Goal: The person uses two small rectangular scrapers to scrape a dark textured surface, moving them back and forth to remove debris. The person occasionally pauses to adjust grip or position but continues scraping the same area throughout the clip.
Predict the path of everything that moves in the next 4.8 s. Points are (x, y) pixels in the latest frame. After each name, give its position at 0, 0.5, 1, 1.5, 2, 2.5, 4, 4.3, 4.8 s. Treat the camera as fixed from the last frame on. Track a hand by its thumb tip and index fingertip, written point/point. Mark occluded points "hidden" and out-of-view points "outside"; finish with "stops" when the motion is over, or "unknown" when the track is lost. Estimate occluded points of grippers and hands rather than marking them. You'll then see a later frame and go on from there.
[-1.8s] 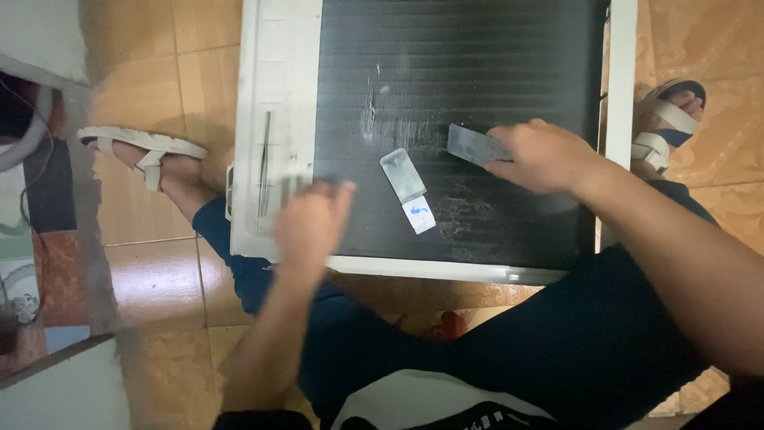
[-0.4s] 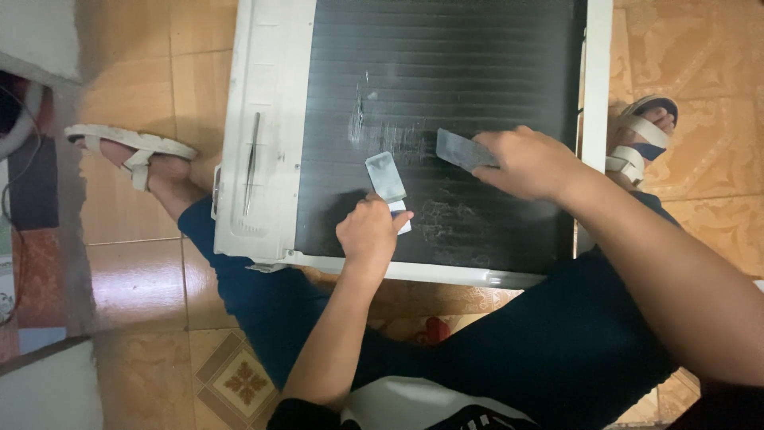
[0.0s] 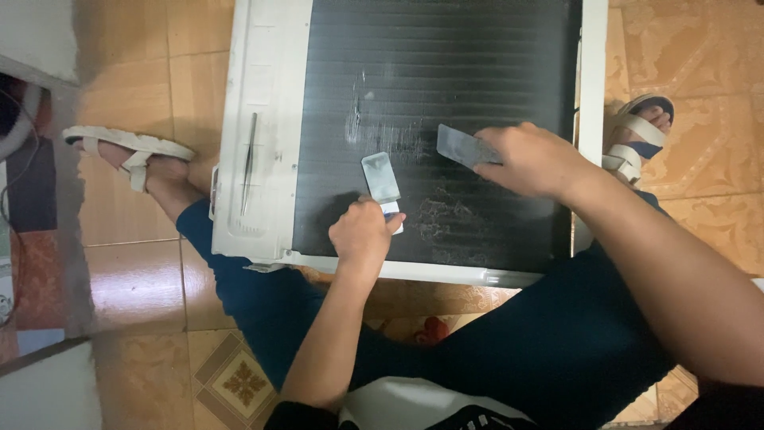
white-handled metal scraper: (382, 188) (378, 190) (373, 191) (372, 191) (372, 191) (376, 192) (351, 234) (294, 203) (378, 167)
dark-handled metal scraper: (470, 148) (473, 146) (487, 133) (510, 124) (506, 128) (506, 128) (528, 118) (508, 134) (457, 140)
left hand: (400, 218)/(370, 219) (389, 222)/(368, 233) (383, 226)/(363, 224) (387, 230)/(365, 220) (378, 230)/(359, 219) (381, 229)/(362, 219) (343, 249)/(341, 241) (270, 220)/(268, 209) (360, 186)/(361, 184)
right hand: (479, 168)/(483, 141) (482, 167)/(484, 137) (496, 162)/(497, 121) (525, 147)/(526, 108) (523, 153)/(518, 120) (522, 154)/(519, 118) (543, 144)/(554, 130) (535, 154)/(532, 154) (468, 152)/(474, 165)

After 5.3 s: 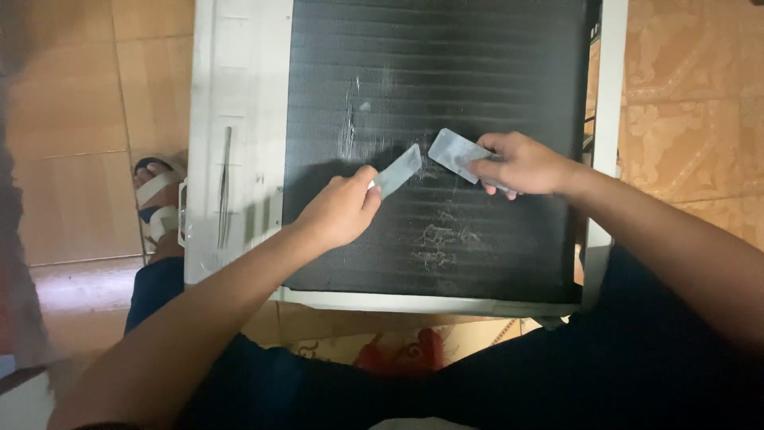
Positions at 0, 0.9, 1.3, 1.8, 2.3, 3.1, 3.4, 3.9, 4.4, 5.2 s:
white-handled metal scraper: (392, 178) (401, 177) (405, 176) (401, 176) (404, 178) (407, 180) (407, 179) (409, 183) (415, 181) (390, 168)
dark-handled metal scraper: (464, 158) (462, 165) (461, 164) (467, 163) (463, 170) (463, 171) (461, 171) (461, 176) (454, 175) (464, 165)
left hand: (373, 193)/(371, 183) (384, 192)/(380, 181) (390, 191)/(385, 182) (386, 192)/(381, 182) (390, 193)/(385, 183) (392, 195)/(386, 186) (391, 195)/(386, 182) (397, 215)/(390, 189) (406, 209)/(399, 182) (378, 190)/(372, 168)
right hand: (477, 167)/(479, 173) (471, 175)/(476, 171) (469, 175)/(475, 181) (477, 173)/(485, 182) (472, 180)/(476, 172) (471, 181)/(482, 193) (472, 178)/(476, 185) (467, 185)/(475, 192) (456, 183)/(467, 193) (467, 174)/(473, 182)

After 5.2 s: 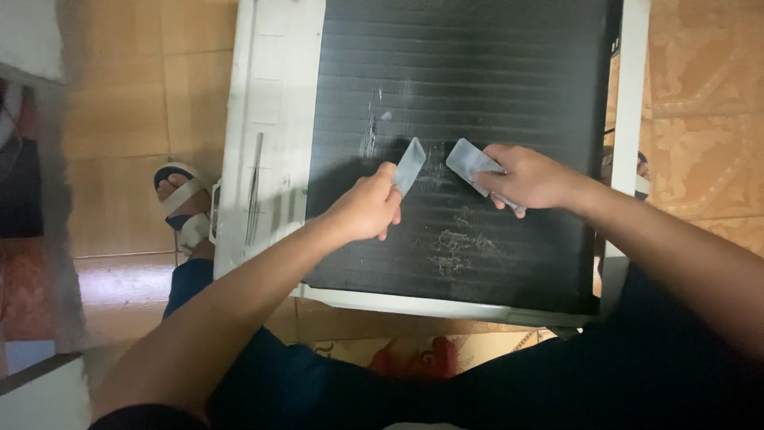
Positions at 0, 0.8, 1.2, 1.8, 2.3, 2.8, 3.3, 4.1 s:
dark-handled metal scraper: (479, 170) (481, 166) (479, 167) (477, 168) (477, 166) (478, 168) (502, 136) (560, 75)
right hand: (482, 178)/(487, 186) (483, 177)/(485, 161) (482, 177)/(487, 158) (481, 177)/(484, 159) (481, 178)/(484, 159) (480, 178)/(484, 159) (506, 142)/(509, 141) (573, 78)/(574, 85)

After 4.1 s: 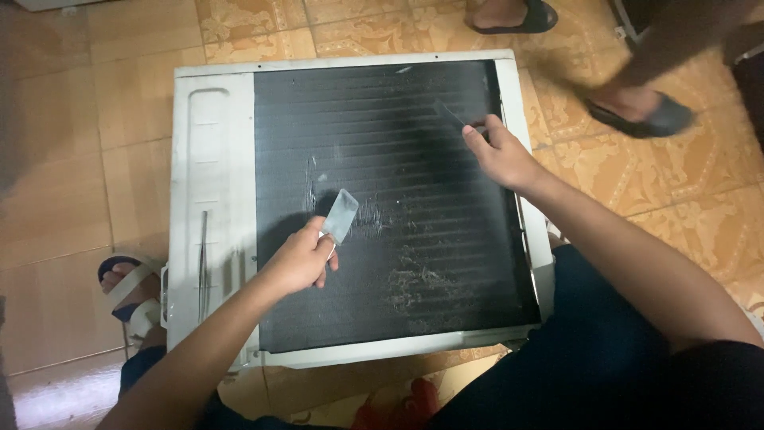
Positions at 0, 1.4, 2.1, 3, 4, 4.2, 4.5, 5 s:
white-handled metal scraper: (338, 222) (336, 222) (332, 218) (331, 217) (331, 214) stops
dark-handled metal scraper: (458, 121) (459, 120) (480, 110) (498, 102) hidden hidden hidden hidden
left hand: (327, 240)/(324, 227) (326, 239)/(322, 227) (323, 236)/(319, 224) (322, 234)/(318, 223) (322, 230)/(329, 228) (321, 232)/(318, 221) (319, 229)/(316, 219) (317, 227)/(311, 217)
right hand: (467, 122)/(473, 127) (472, 118)/(486, 125) (489, 114)/(507, 115) (497, 125)/(513, 115) outside/(672, 1) unknown

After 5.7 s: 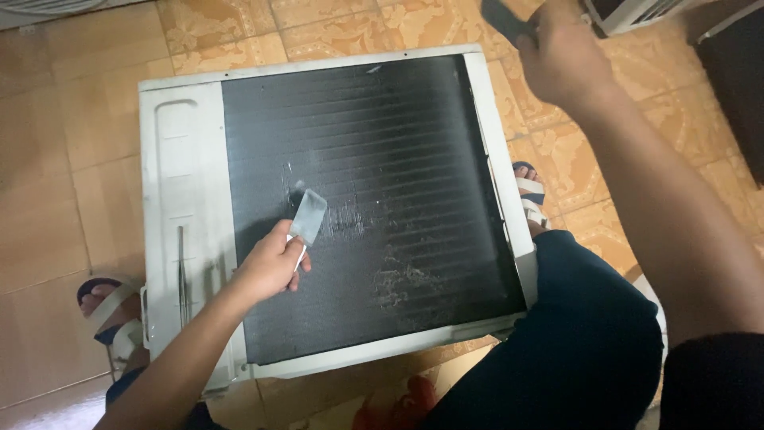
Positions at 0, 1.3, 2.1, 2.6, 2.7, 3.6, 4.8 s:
white-handled metal scraper: (306, 222) (293, 218) (274, 216) (260, 206) (260, 208) (261, 210) (349, 208)
dark-handled metal scraper: (513, 24) (545, 1) (710, 44) (721, 44) (719, 43) (493, 61) (408, 186)
left hand: (299, 239)/(304, 238) (288, 234)/(292, 228) (268, 234)/(275, 226) (258, 226)/(266, 219) (259, 226)/(266, 220) (257, 229)/(265, 223) (338, 223)/(336, 213)
right hand: (530, 41)/(534, 33) (553, 18)/outside (677, 57)/(650, 56) (712, 53)/(653, 55) (708, 51)/(651, 48) (505, 94)/(501, 80) (412, 189)/(428, 185)

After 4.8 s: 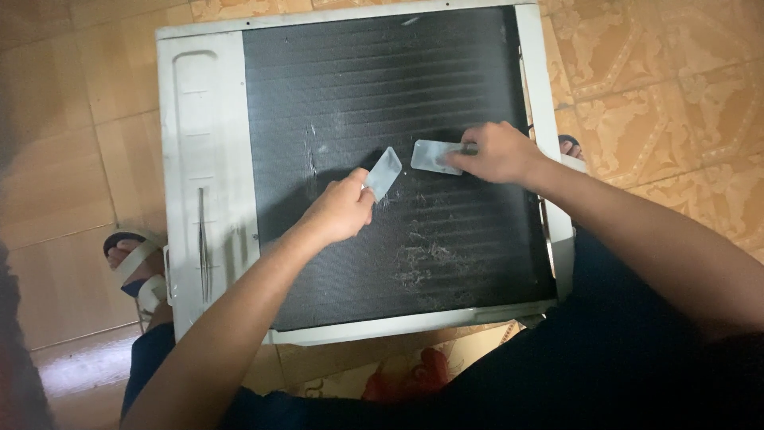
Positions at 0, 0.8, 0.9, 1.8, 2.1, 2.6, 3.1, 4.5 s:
white-handled metal scraper: (380, 178) (371, 174) (368, 175) (365, 185) (366, 185) (363, 182) (364, 203) (373, 205)
dark-handled metal scraper: (444, 156) (442, 150) (442, 143) (428, 164) (422, 172) (443, 151) (421, 188) (420, 198)
left hand: (367, 194)/(365, 183) (358, 189)/(356, 180) (356, 192)/(357, 184) (353, 198)/(349, 186) (353, 198)/(350, 187) (348, 196)/(343, 184) (350, 214)/(345, 199) (360, 216)/(351, 200)
right hand: (449, 160)/(466, 155) (455, 154)/(463, 150) (458, 152)/(464, 145) (437, 170)/(453, 159) (429, 178)/(444, 164) (457, 161)/(464, 157) (437, 193)/(443, 194) (434, 205)/(443, 210)

